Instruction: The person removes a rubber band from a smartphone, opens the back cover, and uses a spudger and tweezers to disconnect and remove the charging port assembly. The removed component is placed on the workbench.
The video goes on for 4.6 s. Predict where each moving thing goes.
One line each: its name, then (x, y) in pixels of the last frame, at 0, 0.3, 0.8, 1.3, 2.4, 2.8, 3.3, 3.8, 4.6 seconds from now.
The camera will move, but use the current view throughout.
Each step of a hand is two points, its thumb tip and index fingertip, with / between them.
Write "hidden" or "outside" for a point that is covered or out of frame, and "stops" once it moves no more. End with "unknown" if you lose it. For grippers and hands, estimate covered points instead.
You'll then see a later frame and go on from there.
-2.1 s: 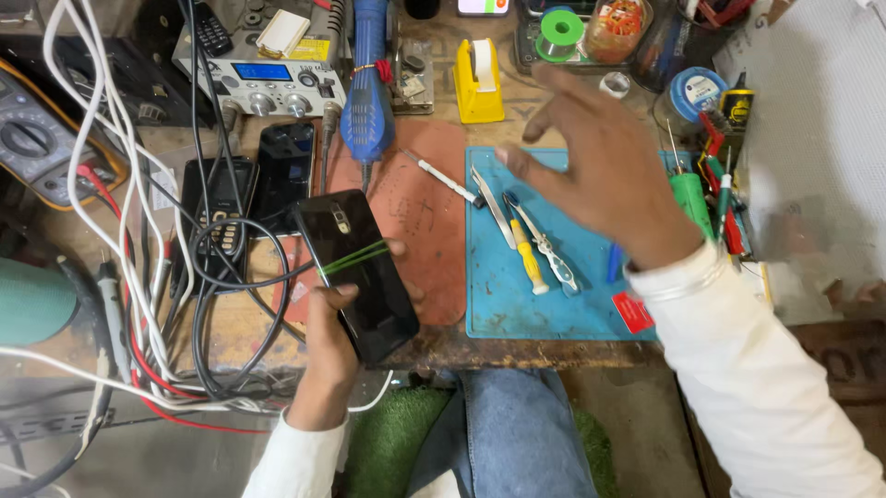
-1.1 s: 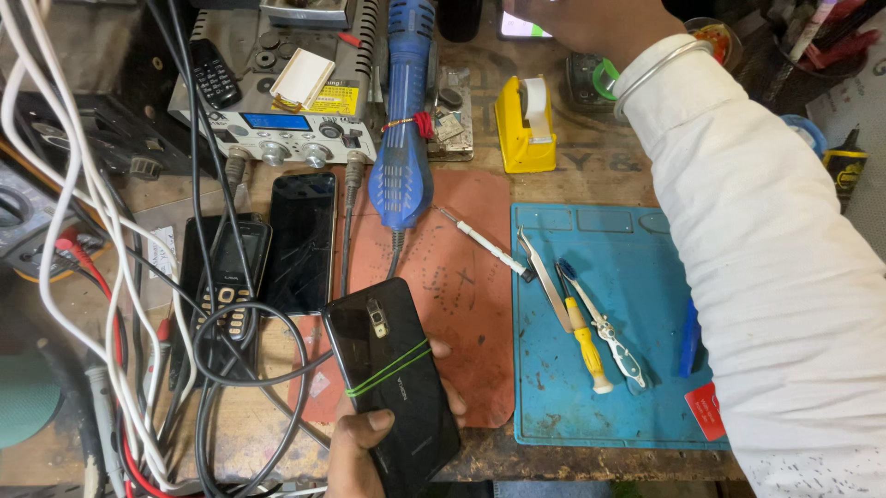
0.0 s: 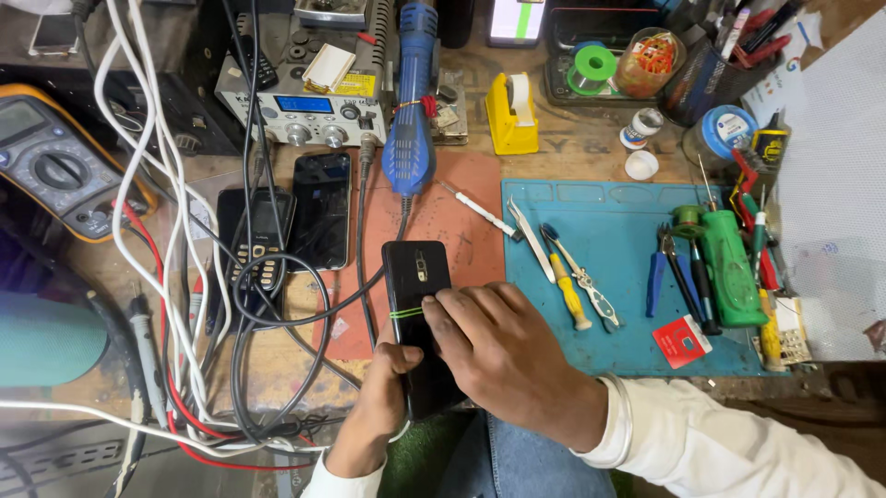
black smartphone: (419, 325) (437, 332) (436, 333) (435, 336) (446, 343) (481, 334) (451, 319) (433, 320) (444, 321)
black phone back cover: (421, 318) (437, 329) (436, 330) (437, 333) (451, 341) (476, 340) (460, 321) (560, 242) (588, 244)
green rubber band: (407, 313) (426, 318) (421, 317) (425, 324) (450, 342) (753, 162) (516, 372) (629, 292) (591, 328)
left hand: (410, 357)/(437, 327) (418, 357)/(448, 334) (420, 350)/(452, 333) (421, 357)/(461, 344) (439, 379)/(470, 282) (486, 408)/(461, 272) (481, 342)/(427, 261) (409, 338)/(467, 292) (414, 338)/(465, 290)
right hand: (446, 337)/(432, 294) (456, 324)/(454, 308) (453, 349)/(445, 318) (457, 337)/(451, 316) (465, 379)/(469, 351) (764, 181)/(735, 185) (496, 412)/(501, 373) (618, 304)/(611, 304) (580, 338)/(595, 327)

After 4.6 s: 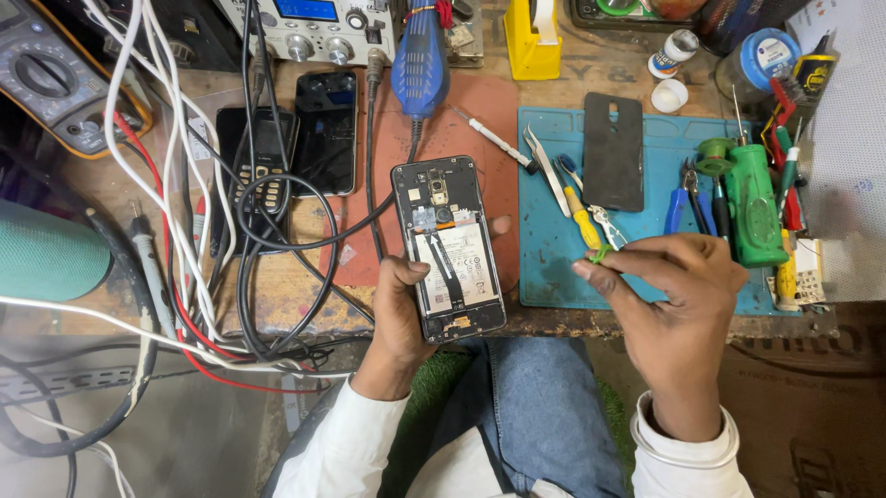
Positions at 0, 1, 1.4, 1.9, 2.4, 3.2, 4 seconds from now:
black smartphone: (448, 249) (456, 228) (460, 242) (456, 242) (457, 252) stops
green rubber band: (599, 255) (627, 195) stops
curved metal tweezers: (547, 172) (547, 172) (547, 172) (547, 172) (547, 172) (562, 141) (557, 240)
left hand: (419, 264)/(471, 220) (470, 262)/(472, 230) (403, 270)/(355, 221) (435, 289)/(384, 185) (445, 294)/(389, 189) (429, 297)/(384, 186) (435, 296)/(382, 183)
right hand: (587, 265)/(603, 254) (478, 291)/(518, 206) (476, 293)/(520, 216) (504, 283)/(518, 220) (597, 245)/(607, 230) (559, 161)/(572, 147) (575, 244)/(575, 227)

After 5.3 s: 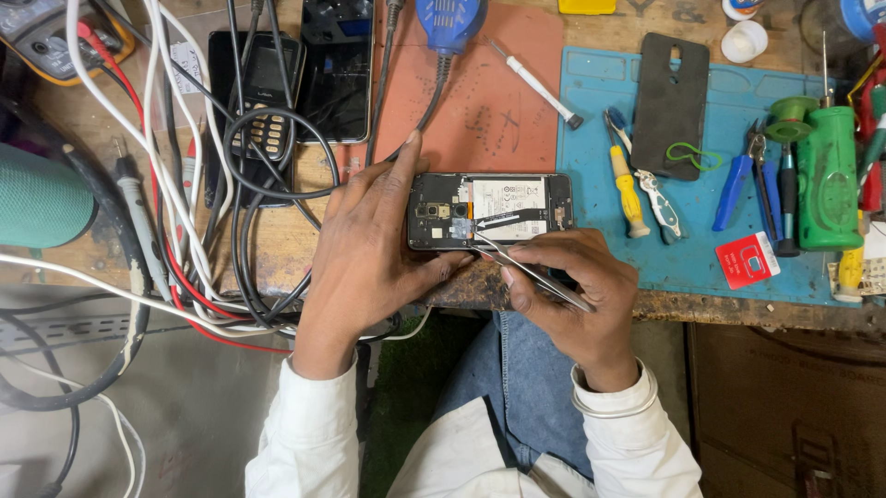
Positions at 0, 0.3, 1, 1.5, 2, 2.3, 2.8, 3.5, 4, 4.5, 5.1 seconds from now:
left hand: (460, 262)/(407, 132) (460, 260)/(408, 134) (462, 261)/(418, 139) (459, 261)/(417, 136) (460, 260)/(418, 135) (458, 262)/(418, 136) (457, 263)/(433, 148) stops
right hand: (504, 276)/(517, 250) (496, 277)/(505, 251) (504, 266)/(518, 240) (510, 253)/(512, 234) (497, 249)/(502, 231) (491, 260)/(491, 242) (488, 267)/(515, 234) stops

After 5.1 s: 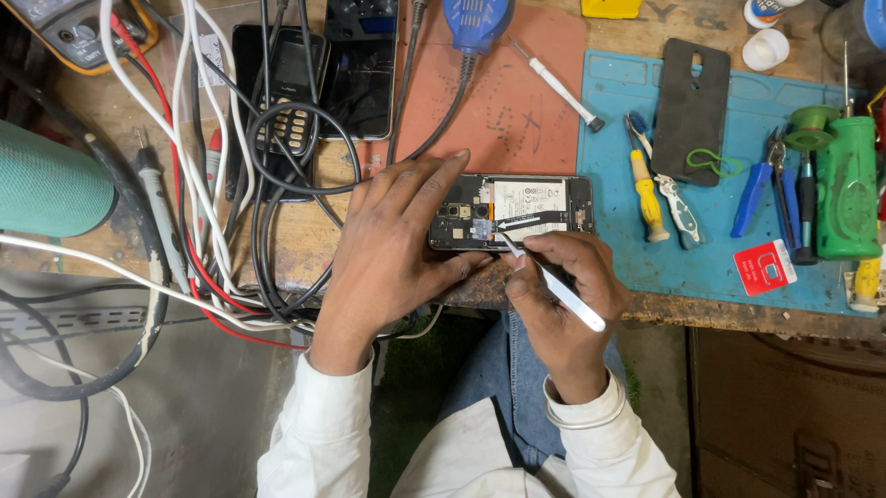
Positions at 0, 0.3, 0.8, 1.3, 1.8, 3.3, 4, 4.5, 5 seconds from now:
black phone back cover: (691, 112) (691, 112) (691, 112) (691, 112) (691, 112) (691, 112) (691, 112) (691, 112) (712, 85)
curved metal tweezers: (552, 282) (551, 282) (553, 280) (550, 278) (548, 272) (559, 291) (608, 231) (781, 112) (804, 37)
left hand: (475, 265)/(457, 151) (474, 264)/(456, 150) (477, 264)/(460, 155) (479, 266)/(484, 184) (480, 264)/(491, 198) (486, 266)/(489, 218) (485, 251)/(487, 217) (487, 252)/(489, 217) (489, 248)/(484, 166)
right hand: (509, 268)/(536, 240) (503, 269)/(535, 240) (510, 265)/(529, 246) (513, 258)/(537, 237) (514, 251)/(541, 229) (534, 268)/(551, 251) (589, 266)/(600, 241) (729, 149)/(749, 131) (712, 103)/(766, 71)

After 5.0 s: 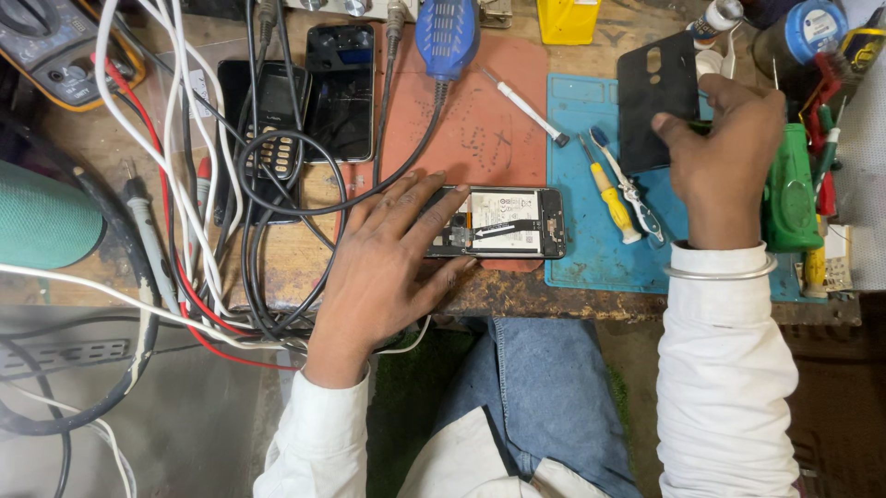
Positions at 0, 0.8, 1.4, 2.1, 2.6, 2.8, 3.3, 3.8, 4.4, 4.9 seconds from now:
black smartphone: (487, 223) (487, 223) (487, 223) (487, 223) (487, 223) (487, 223) (508, 216) stops
black phone back cover: (656, 105) (452, 226) (440, 207) (442, 206) (450, 205) (448, 199) (470, 179) (455, 161) (448, 173) (448, 173)
curved metal tweezers: (728, 62) (497, 211) (714, 156) (679, 149) stops
white precision screwdriver: (529, 111) (529, 111) (529, 111) (529, 111) (529, 111) (529, 111) (536, 128) (652, 184) (654, 192) (617, 192)
left hand: (468, 261)/(459, 184) (470, 312)/(456, 187) (435, 292)/(428, 202) (463, 290)/(435, 187) (490, 281)/(460, 180) (474, 265)/(470, 192) (455, 260)/(475, 218) (496, 260)/(486, 202) (524, 268)/(511, 231) (523, 269)/(510, 232)
right hand: (661, 120)/(705, 92) (475, 231)/(479, 219) (654, 181)/(682, 161) (422, 399)/(412, 364) (526, 321)/(525, 306) (574, 147)/(588, 128) (560, 161)/(567, 164) (674, 193)/(681, 184) (603, 216)/(702, 180) (580, 213)/(670, 168)

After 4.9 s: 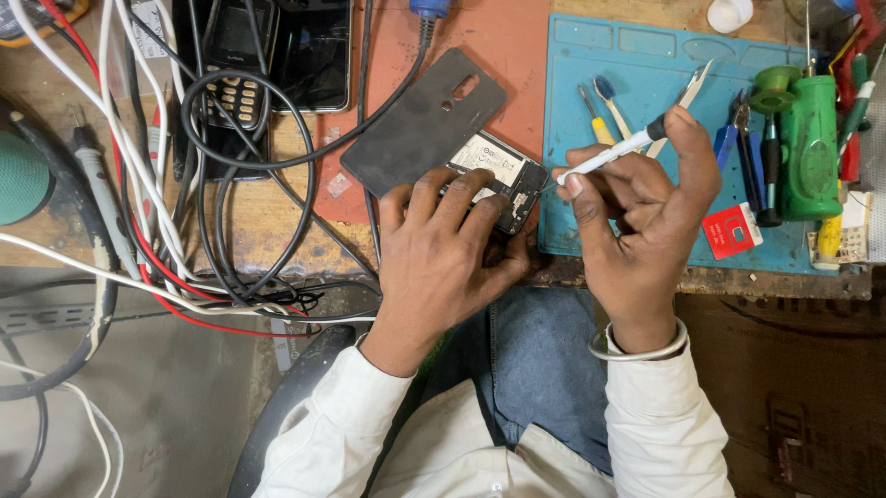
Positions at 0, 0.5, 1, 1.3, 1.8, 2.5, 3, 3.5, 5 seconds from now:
white precision screwdriver: (613, 152) (650, 110) (653, 117) stops
yellow precision screwdriver: (601, 129) (601, 129) (601, 129) (601, 129) (601, 129) (601, 129) (601, 129) (601, 129) (635, 175)
yellow precision screwdriver: (828, 235) (828, 235) (829, 213) (874, 246) (830, 264) (829, 221) (816, 223) (753, 210) (767, 223)
large green-handled tool: (811, 147) (811, 147) (811, 147) (811, 147) (811, 147) (811, 147) (811, 147) (756, 139) (757, 134)
blue-handled cutting pliers: (737, 144) (737, 144) (737, 144) (737, 144) (737, 144) (737, 144) (737, 144) (693, 142) (696, 128)
black and teal screwdriver: (770, 169) (770, 169) (770, 169) (770, 169) (770, 169) (770, 169) (770, 169) (720, 161) (715, 140)
dark green wire spool: (774, 89) (774, 89) (774, 89) (774, 89) (774, 89) (774, 89) (774, 89) (732, 65) (727, 65)
left hand: (512, 239)/(498, 199) (510, 235)/(493, 199) (508, 244)/(492, 202) (506, 244)/(490, 203) (505, 242)/(489, 204) (501, 248)/(485, 206) (498, 248)/(482, 208) (497, 249)/(483, 210) (509, 245)/(494, 205)
right hand: (575, 179)/(677, 125) (650, 136)/(646, 101) (816, 236)/(842, 232) (852, 278)/(871, 270) (798, 299)/(837, 290) (812, 248)/(845, 245) (794, 245)/(827, 228) (741, 221)/(765, 201) (593, 203)/(697, 171)

